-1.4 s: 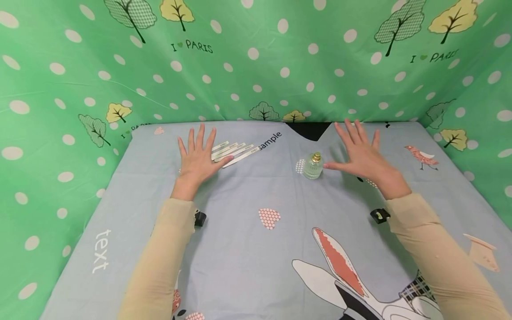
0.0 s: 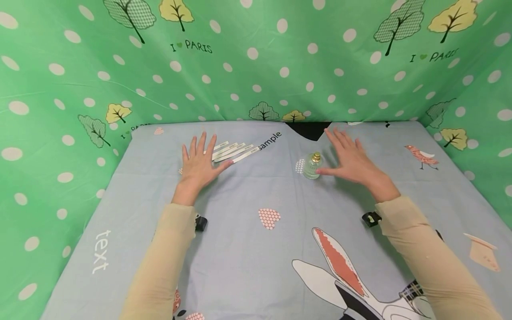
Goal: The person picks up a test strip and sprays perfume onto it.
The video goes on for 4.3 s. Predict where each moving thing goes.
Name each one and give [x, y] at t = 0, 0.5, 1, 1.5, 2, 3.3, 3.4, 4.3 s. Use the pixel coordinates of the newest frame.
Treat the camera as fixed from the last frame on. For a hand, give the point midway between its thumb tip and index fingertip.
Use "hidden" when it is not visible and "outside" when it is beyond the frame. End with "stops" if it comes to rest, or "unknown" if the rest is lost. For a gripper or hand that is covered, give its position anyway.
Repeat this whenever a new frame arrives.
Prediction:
left hand: [219, 148] [220, 148] [220, 149] [221, 151] [220, 153] [217, 167] stops
right hand: [320, 150] [315, 153] [311, 156] [308, 159] [308, 159] [308, 166] [309, 168] [315, 161]

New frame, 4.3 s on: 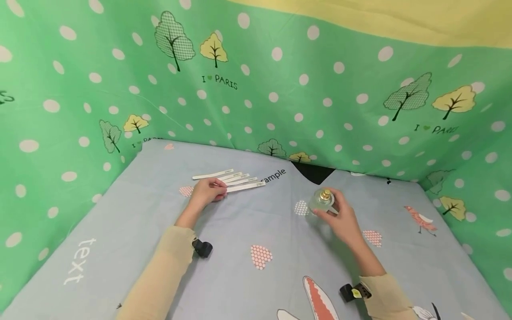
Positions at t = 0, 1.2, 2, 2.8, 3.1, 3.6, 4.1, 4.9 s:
glass perfume bottle with gold nozzle: [322, 204] [325, 196] [317, 196] [307, 198] [309, 196] [320, 195] [324, 196] [324, 196]
white paper test strip: [244, 187] [265, 179] [270, 180] [271, 182] [271, 182] [263, 179] [254, 175] [230, 160]
left hand: [221, 190] [239, 181] [244, 182] [247, 183] [245, 183] [238, 181] [228, 178] [205, 164]
right hand: [317, 201] [324, 191] [314, 187] [297, 192] [300, 190] [312, 188] [323, 184] [322, 188]

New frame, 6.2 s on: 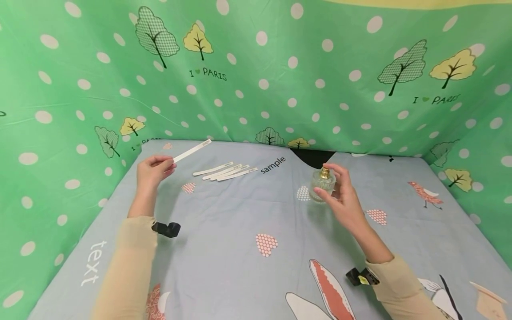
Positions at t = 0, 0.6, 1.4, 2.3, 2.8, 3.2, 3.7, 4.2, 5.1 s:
white paper test strip: [190, 152] [185, 160] [185, 168] stops
left hand: [165, 158] [161, 164] [155, 166] [168, 164] [177, 168] [187, 170] [199, 174] [205, 177] [213, 179]

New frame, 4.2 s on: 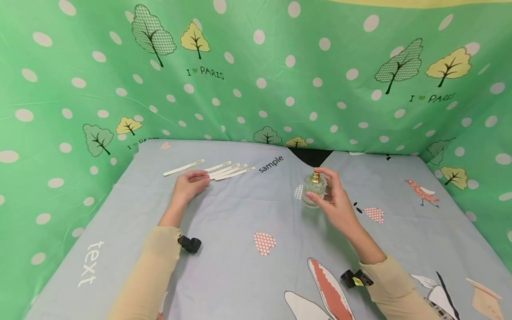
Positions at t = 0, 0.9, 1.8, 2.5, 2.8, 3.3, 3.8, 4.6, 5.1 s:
glass perfume bottle with gold nozzle: [314, 189] [313, 189] [313, 191] [312, 189] [311, 188] [308, 188] [306, 186] [304, 184] [302, 184]
white paper test strip: [235, 173] [235, 173] [238, 173] [240, 168] [243, 166] [250, 163] [256, 164] [261, 168] [265, 171]
left hand: [203, 176] [211, 178] [219, 178] [220, 174] [222, 172] [227, 169] [231, 170] [236, 174] [239, 176]
right hand: [310, 181] [310, 182] [309, 184] [308, 182] [307, 182] [303, 182] [299, 180] [296, 178] [293, 178]

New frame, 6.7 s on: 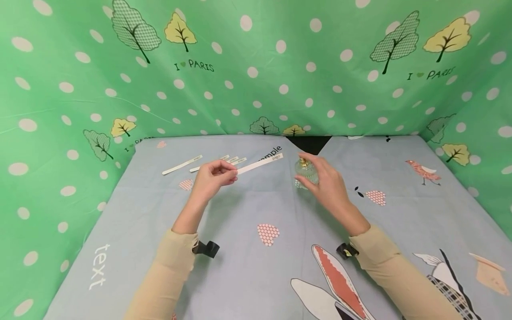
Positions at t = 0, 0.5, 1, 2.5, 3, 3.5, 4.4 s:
white paper test strip: [258, 164] [252, 164] [247, 165] [232, 167] [222, 167] [212, 164] [198, 164]
left hand: [232, 172] [226, 172] [222, 173] [207, 176] [198, 176] [186, 174] [174, 175]

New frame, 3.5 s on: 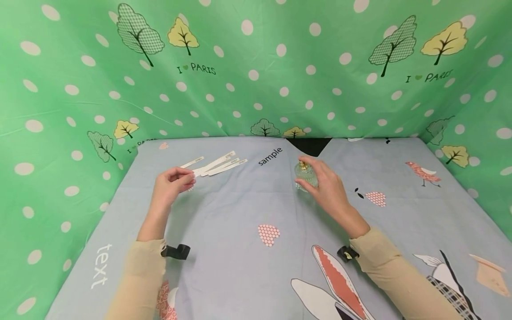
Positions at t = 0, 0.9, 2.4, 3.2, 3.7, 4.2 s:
white paper test strip: [214, 164] [200, 165] [184, 172] stops
left hand: [188, 174] [176, 176] [161, 180] [156, 178] [162, 175] [173, 171]

